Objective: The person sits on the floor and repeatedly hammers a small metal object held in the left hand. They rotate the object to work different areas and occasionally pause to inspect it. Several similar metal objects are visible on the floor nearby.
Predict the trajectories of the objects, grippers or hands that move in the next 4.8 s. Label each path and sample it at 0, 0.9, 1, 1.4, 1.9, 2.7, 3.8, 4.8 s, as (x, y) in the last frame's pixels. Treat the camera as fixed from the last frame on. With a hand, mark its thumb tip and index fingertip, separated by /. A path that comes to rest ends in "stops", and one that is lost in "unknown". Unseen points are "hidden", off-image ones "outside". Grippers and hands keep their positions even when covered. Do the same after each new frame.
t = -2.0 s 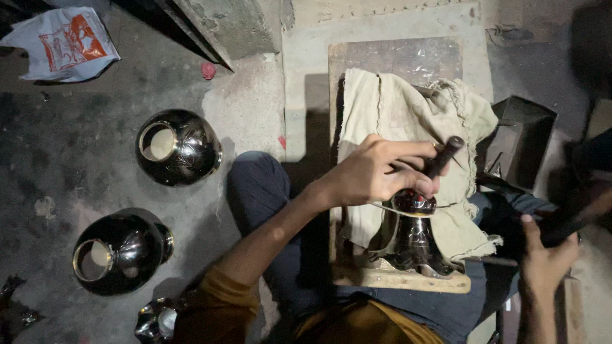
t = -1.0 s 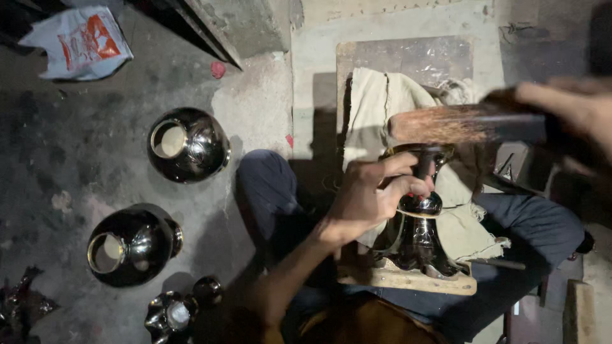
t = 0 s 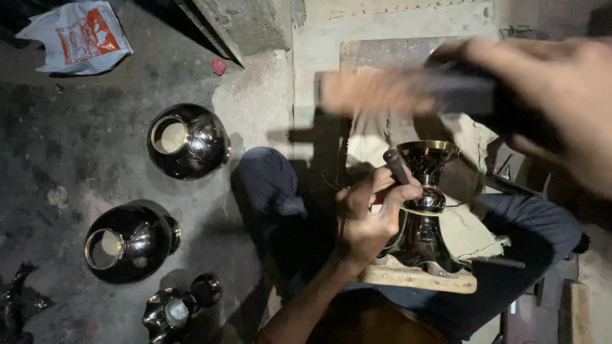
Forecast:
black brass vase with fluted rim: (424, 208) (424, 208) (424, 208) (424, 208) (424, 208) (424, 208) (417, 196) (416, 226)
metal chisel with red band: (400, 172) (433, 203) (447, 210) (420, 179) (436, 168) (415, 169) (308, 204) (330, 247)
wooden striking stick: (426, 94) (532, 207) (595, 216) (589, 178) (581, 125) (571, 78) (451, 220) (469, 251)
left hand: (413, 182)/(394, 168) (414, 212)/(441, 202) (408, 203)/(454, 203) (424, 192)/(431, 184) (429, 184)/(443, 172) (415, 182)/(411, 186) (319, 208)/(314, 197) (334, 246)/(330, 238)
right hand: (488, 114)/(439, 58) (549, 213)/(548, 187) (551, 223)/(552, 198) (559, 241)/(563, 214) (552, 205)/(560, 169) (521, 126)/(492, 77) (433, 248)/(463, 222) (448, 271)/(469, 250)

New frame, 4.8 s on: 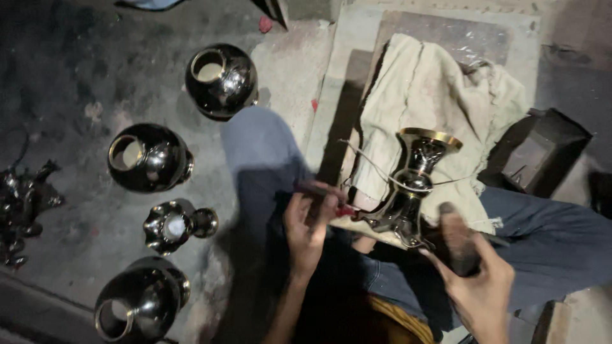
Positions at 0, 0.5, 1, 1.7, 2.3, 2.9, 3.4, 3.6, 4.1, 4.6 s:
metal chisel with red band: (327, 198) (363, 169) (409, 189) (434, 198) (436, 201) (413, 188) (411, 193) (424, 190) (426, 193) (411, 197)
wooden striking stick: (457, 239) (453, 257) (501, 260) (522, 231) (541, 204) (484, 166) (455, 139) (478, 133) (487, 175) (467, 188)
left hand: (331, 196)/(329, 190) (374, 183)/(372, 174) (411, 208)/(420, 183) (432, 212)/(447, 179) (431, 214)/(451, 182) (415, 201)/(417, 171) (412, 202)/(419, 170) (419, 203)/(434, 174) (423, 207)/(436, 172) (408, 207)/(423, 181)
right hand: (432, 254)/(458, 238) (434, 272)/(458, 255) (481, 272)/(498, 253) (531, 214)/(525, 211) (525, 223)/(519, 201) (498, 159)/(504, 110) (489, 172)/(462, 125) (478, 173)/(480, 115) (501, 203)/(476, 156) (489, 219)/(486, 165)

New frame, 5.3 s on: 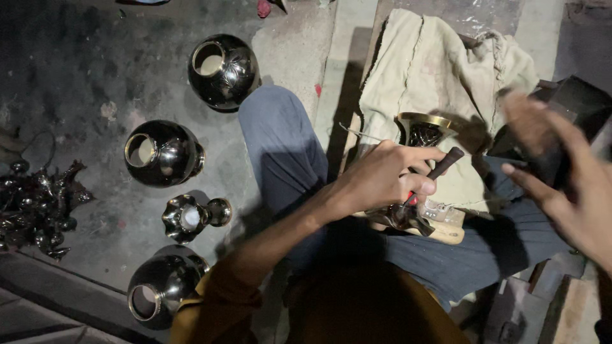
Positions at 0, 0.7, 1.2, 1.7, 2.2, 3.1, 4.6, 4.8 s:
metal chisel with red band: (434, 174) (417, 168) (428, 175) (443, 174) (447, 180) (424, 171) (442, 172) (443, 176)
wooden striking stick: (535, 136) (478, 113) (488, 160) (546, 163) (501, 180) (540, 155) (513, 160) (500, 174)
left hand: (430, 186)/(449, 156) (419, 181)/(419, 151) (429, 188)/(440, 159) (439, 191)/(452, 163) (447, 195)/(457, 167) (426, 186)/(431, 152) (428, 189)/(448, 163) (431, 193)/(449, 166)
right hand: (513, 169)/(550, 108) (519, 147)/(483, 94) (525, 190)/(492, 133) (517, 198)/(549, 140) (504, 211)/(524, 160) (506, 184)/(542, 140) (500, 190)/(502, 141) (509, 197)/(499, 150)

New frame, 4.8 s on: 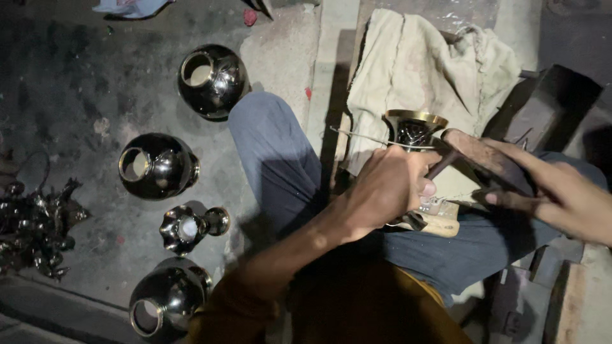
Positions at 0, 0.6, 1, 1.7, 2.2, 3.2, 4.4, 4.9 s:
metal chisel with red band: (436, 170) (407, 158) (360, 138) (426, 171) (434, 176) (400, 165) (430, 173) (433, 171)
wooden striking stick: (492, 164) (515, 165) (409, 261) (579, 208) (497, 164) (485, 85) (481, 176) (485, 169)
left hand: (425, 188)/(441, 159) (408, 162)/(414, 154) (372, 144)/(369, 134) (422, 182)/(439, 150) (426, 190)/(443, 159) (406, 176)/(403, 146) (412, 185)/(435, 163) (422, 196)/(445, 158)
right hand: (503, 187)/(490, 141) (481, 198)/(505, 177) (438, 266)/(426, 228) (574, 187)/(565, 190) (503, 197)/(506, 147) (493, 125)/(475, 82) (486, 219)/(493, 163) (484, 209)/(489, 155)

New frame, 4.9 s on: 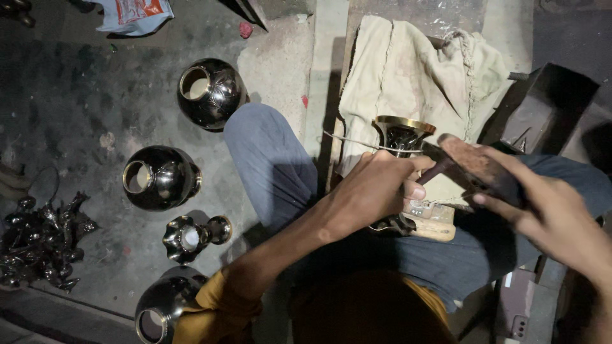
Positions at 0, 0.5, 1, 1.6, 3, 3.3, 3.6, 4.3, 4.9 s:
metal chisel with red band: (427, 175) (427, 176) (414, 166) (416, 170) (430, 175) (415, 168) (361, 146) (350, 144) (402, 166)
wooden striking stick: (483, 170) (492, 185) (513, 121) (456, 145) (485, 170) (495, 183) (403, 255) (426, 260) (576, 223)
left hand: (418, 200)/(438, 162) (416, 191)/(434, 179) (415, 179)/(424, 152) (422, 181)/(418, 170) (428, 192)/(439, 166) (420, 184)/(426, 158) (375, 152)/(372, 145) (359, 148)/(356, 140) (396, 181)/(409, 161)
right hand: (484, 210)/(487, 156) (496, 197)/(522, 161) (506, 159)/(508, 104) (490, 178)/(462, 120) (521, 165)/(545, 145) (478, 223)/(490, 178) (428, 260)/(426, 231) (431, 254)/(442, 232) (575, 210)/(577, 209)

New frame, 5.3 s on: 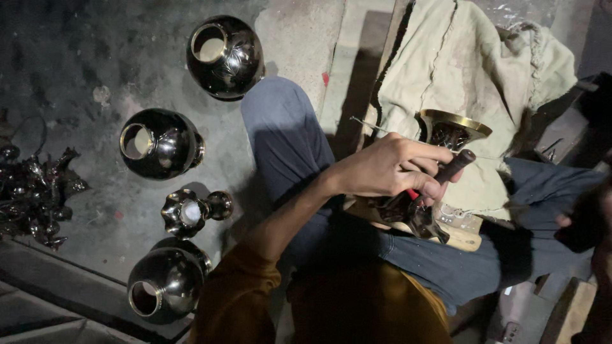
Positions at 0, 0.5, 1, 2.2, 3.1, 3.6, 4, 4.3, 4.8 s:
metal chisel with red band: (443, 175) (377, 144) (395, 156) (433, 255) stops
wooden striking stick: (588, 218) (444, 253) (563, 209) hidden hidden hidden hidden hidden hidden
metal divider compass: (550, 151) hidden hidden (418, 173) stops
left hand: (437, 189)/(459, 172) (386, 149)/(383, 146) (402, 164)/(398, 143) (377, 203)/(378, 184) (373, 197)/(375, 192) stops
right hand: (538, 218)/(555, 207) (458, 262)/(479, 236) (542, 238)/(598, 240) (430, 192)/(427, 171) (433, 187)/(435, 175) (439, 189)/(438, 176) (435, 186)/(438, 172) (441, 192)/(452, 177) (450, 195)/(466, 180)

